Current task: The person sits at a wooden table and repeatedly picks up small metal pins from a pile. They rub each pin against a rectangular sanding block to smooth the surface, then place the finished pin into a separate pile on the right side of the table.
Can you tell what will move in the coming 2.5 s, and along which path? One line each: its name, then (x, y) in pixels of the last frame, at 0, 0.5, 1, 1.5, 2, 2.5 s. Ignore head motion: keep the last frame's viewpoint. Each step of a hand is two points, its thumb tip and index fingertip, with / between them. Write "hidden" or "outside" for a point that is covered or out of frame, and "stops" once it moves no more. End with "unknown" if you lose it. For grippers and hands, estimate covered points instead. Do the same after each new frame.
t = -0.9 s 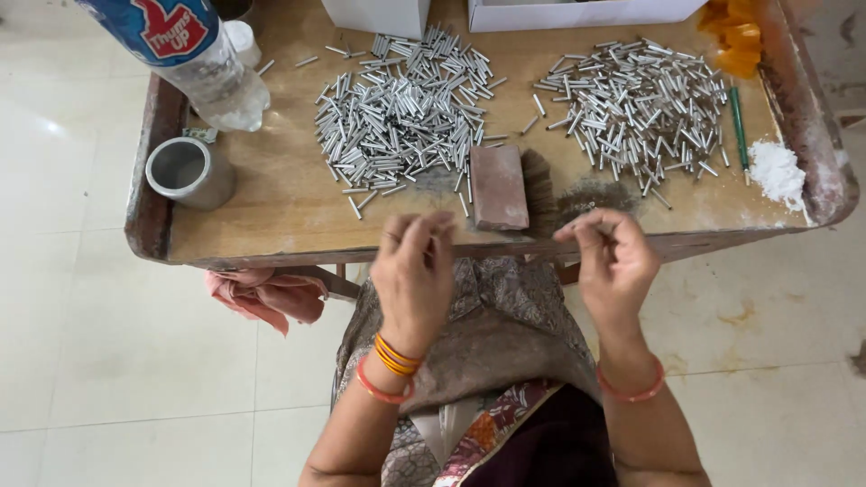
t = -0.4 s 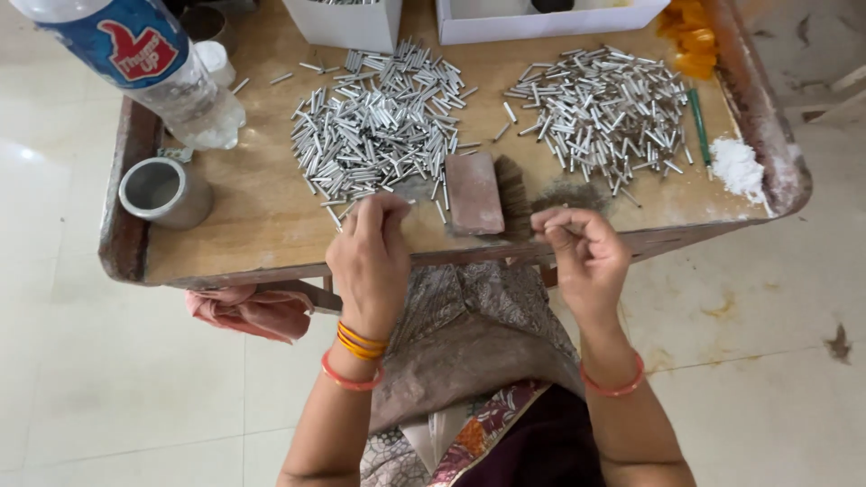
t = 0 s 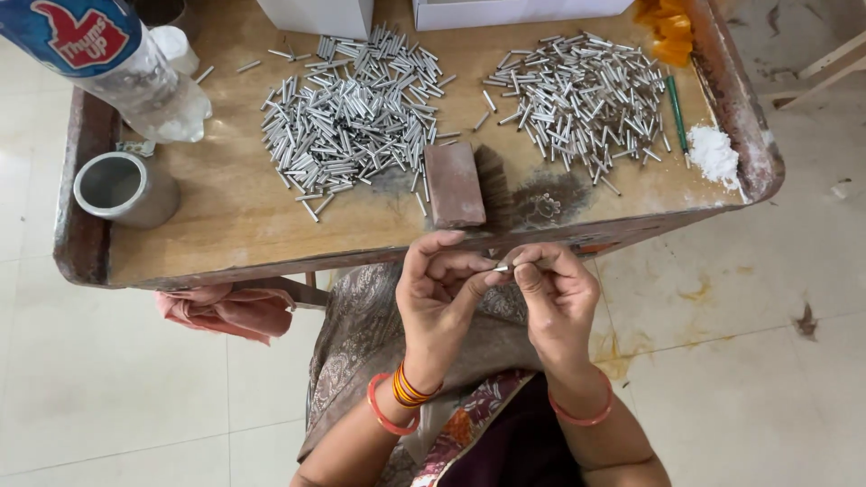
small silver metal pin: (501, 269) (496, 270) (478, 274) (479, 282) (507, 207) hidden
left hand: (490, 275)/(459, 236) (479, 269)/(436, 248) (468, 273)/(418, 248) (467, 285)/(413, 253) (479, 250)/(439, 221) (494, 224)/(482, 174)
right hand: (521, 266)/(520, 261) (514, 266)/(522, 257) (483, 285)/(483, 270) (489, 292)/(489, 277) (504, 225)/(508, 218) (559, 191)/(552, 156)

